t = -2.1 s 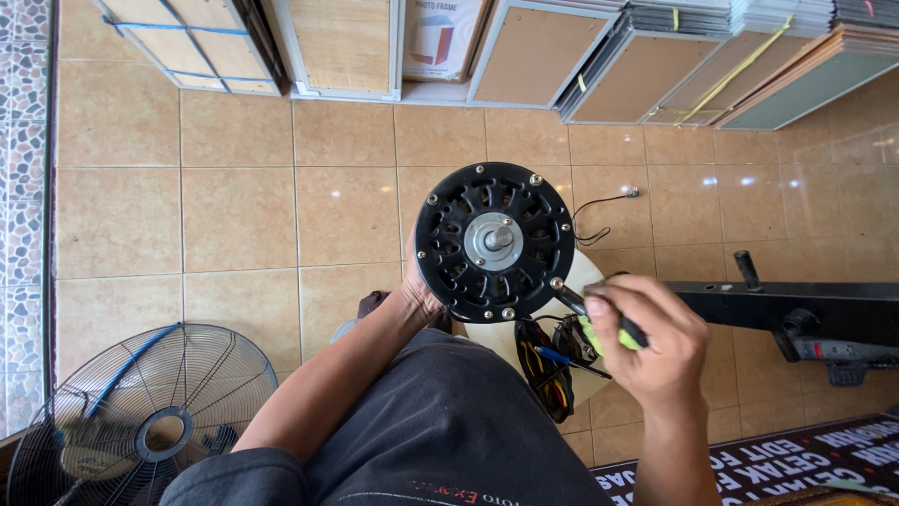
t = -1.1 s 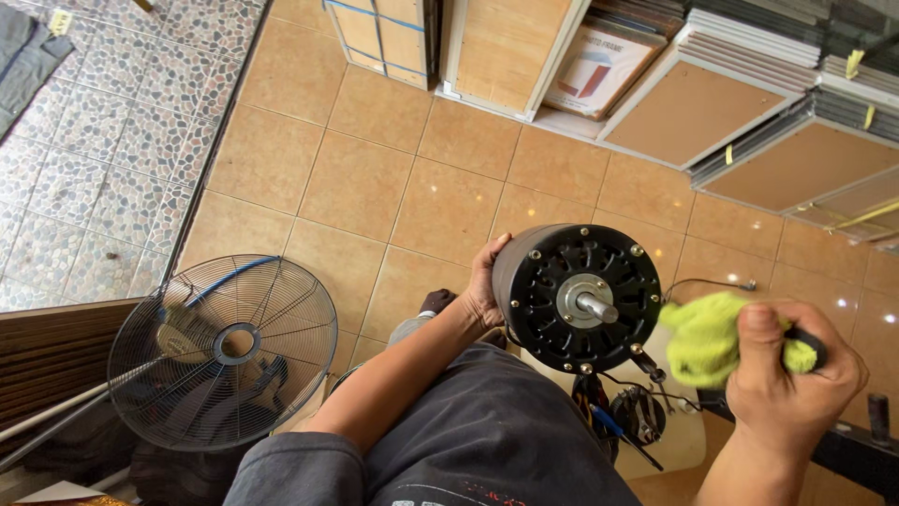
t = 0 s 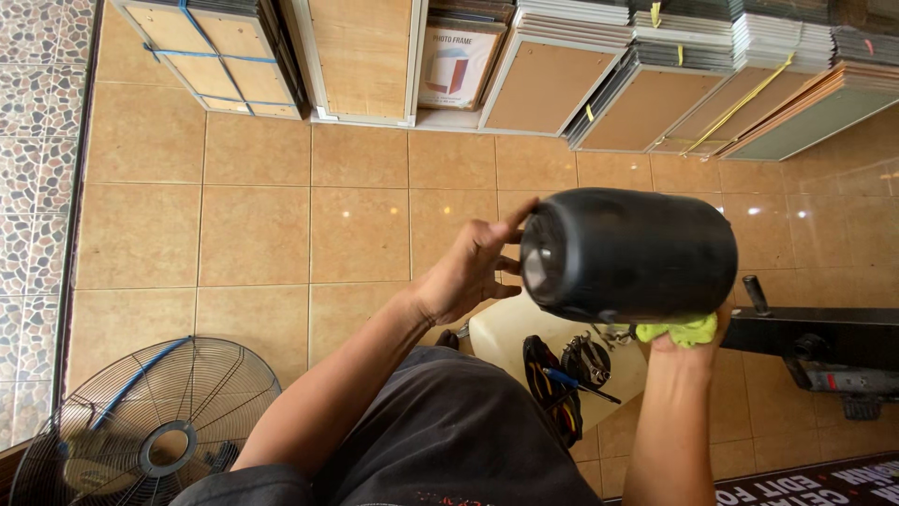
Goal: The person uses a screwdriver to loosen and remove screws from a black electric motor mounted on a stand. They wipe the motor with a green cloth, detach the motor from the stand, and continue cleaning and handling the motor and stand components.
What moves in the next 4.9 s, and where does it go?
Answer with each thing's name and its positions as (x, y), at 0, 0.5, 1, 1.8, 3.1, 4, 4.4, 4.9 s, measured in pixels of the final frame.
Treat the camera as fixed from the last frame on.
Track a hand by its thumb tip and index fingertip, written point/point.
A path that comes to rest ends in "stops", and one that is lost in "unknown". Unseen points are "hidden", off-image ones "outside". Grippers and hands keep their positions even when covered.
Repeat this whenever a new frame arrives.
black electric motor: (628, 256) (661, 292) (651, 292) (548, 255) (566, 212) (574, 300) (599, 321) (609, 317)
green cloth: (678, 332) hidden hidden (640, 311) (565, 365) (648, 412) (596, 395) (579, 382)
blue-handled screwdriver: (576, 384) hidden hidden hidden hidden (644, 401) (606, 391) (593, 371)
left hand: (509, 217)/(536, 199) (612, 379)/(634, 215) (630, 380)/(610, 217) (484, 228)/(510, 230) (558, 213)/(589, 216) (550, 267)/(552, 278) (607, 309)/(578, 288) (645, 339)/(610, 282)
right hand: (718, 253)/(697, 238) (658, 274)/(624, 245) (658, 285)/(605, 248) (651, 262)/(638, 246) (593, 349)/(583, 363) (660, 373)/(652, 358) (621, 374)/(614, 362) (598, 358)/(592, 348)

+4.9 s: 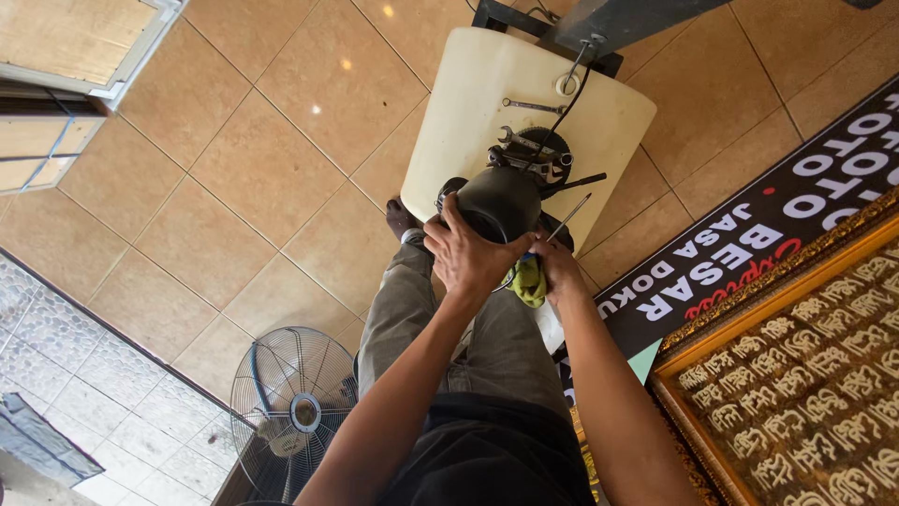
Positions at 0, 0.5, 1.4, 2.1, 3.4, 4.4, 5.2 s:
black electric motor: (499, 207) (498, 210) (488, 201) (494, 205) (487, 181) stops
green cloth: (528, 280) (569, 206) (521, 107) stops
blue-handled screwdriver: (553, 233) (624, 143) (567, 87) (532, 167) (549, 163) (543, 163) (535, 160)
left hand: (531, 242)/(445, 192) (527, 259)/(449, 194) (519, 253)/(439, 193) (451, 183)/(457, 169) (471, 169)/(464, 164) (459, 173)/(459, 165) (454, 160)/(465, 161)
right hand: (530, 245)/(524, 227) (598, 153)/(606, 162) (556, 82)/(556, 73) (515, 195)/(532, 200) (512, 198)/(544, 190) (499, 200)/(530, 179) (494, 198)/(524, 165)

